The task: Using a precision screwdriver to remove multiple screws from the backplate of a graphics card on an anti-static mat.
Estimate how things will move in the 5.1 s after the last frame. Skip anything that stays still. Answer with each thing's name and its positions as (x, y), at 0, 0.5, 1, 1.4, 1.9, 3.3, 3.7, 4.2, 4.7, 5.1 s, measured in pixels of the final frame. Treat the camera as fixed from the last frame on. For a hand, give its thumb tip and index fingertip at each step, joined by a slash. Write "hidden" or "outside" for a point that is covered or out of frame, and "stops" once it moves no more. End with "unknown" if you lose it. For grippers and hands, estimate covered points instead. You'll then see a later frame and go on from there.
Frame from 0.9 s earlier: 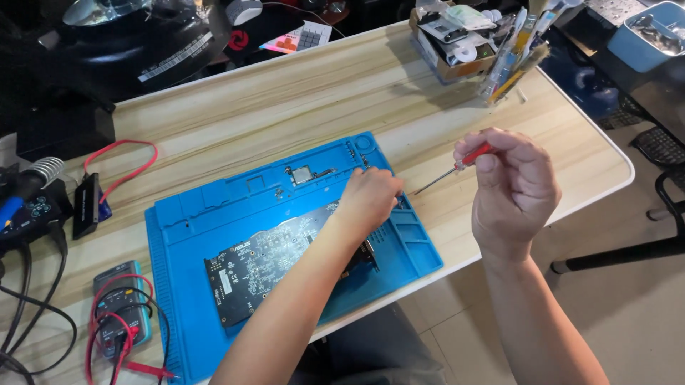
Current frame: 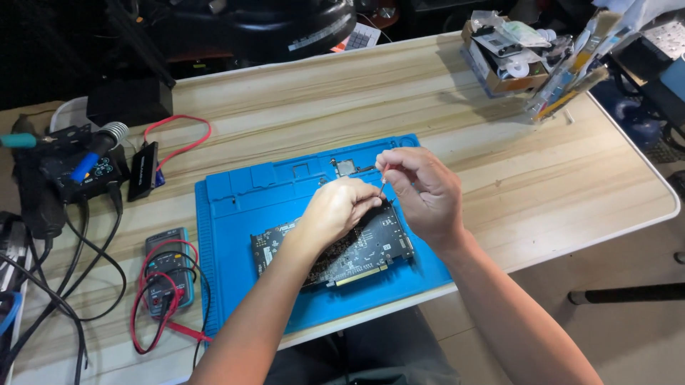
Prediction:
red-handled precision screwdriver: (384, 179) (386, 178) (385, 184) (385, 182) (386, 178) (378, 179) (381, 178) (383, 181) (500, 178) (479, 180)
left hand: (381, 201)/(385, 198) (381, 201)/(385, 200) (380, 202)/(383, 201) (381, 201)/(383, 201) (378, 202)/(377, 202) (377, 204)/(372, 203) (378, 205)/(371, 204) (378, 206)/(371, 206) (404, 201)/(395, 208) (435, 208)/(437, 211)
right hand: (385, 167)/(386, 156) (386, 167)/(389, 154) (381, 158)/(378, 158) (393, 149)/(374, 157) (382, 159)/(384, 152) (376, 167)/(372, 153) (381, 165)/(381, 152) (388, 164)/(389, 153) (525, 190)/(533, 187) (498, 198)/(494, 189)

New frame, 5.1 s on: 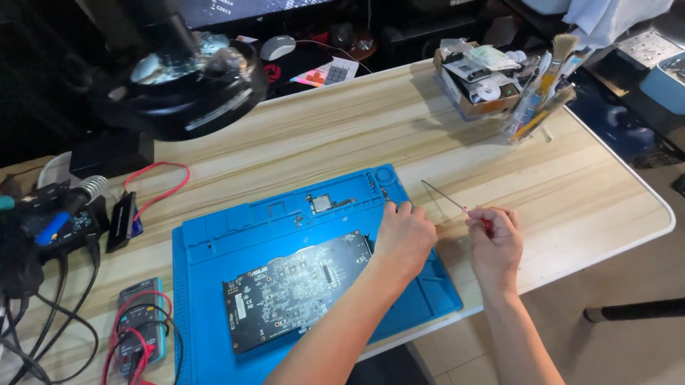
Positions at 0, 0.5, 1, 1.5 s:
red-handled precision screwdriver: (457, 205) (432, 215) stops
left hand: (414, 237)/(416, 240) (373, 276)/(355, 218) (341, 342)/(329, 240) (333, 323)/(330, 247)
right hand: (478, 222)/(473, 214) (466, 225)/(457, 219) (432, 255)/(431, 251) (386, 295)/(393, 292)

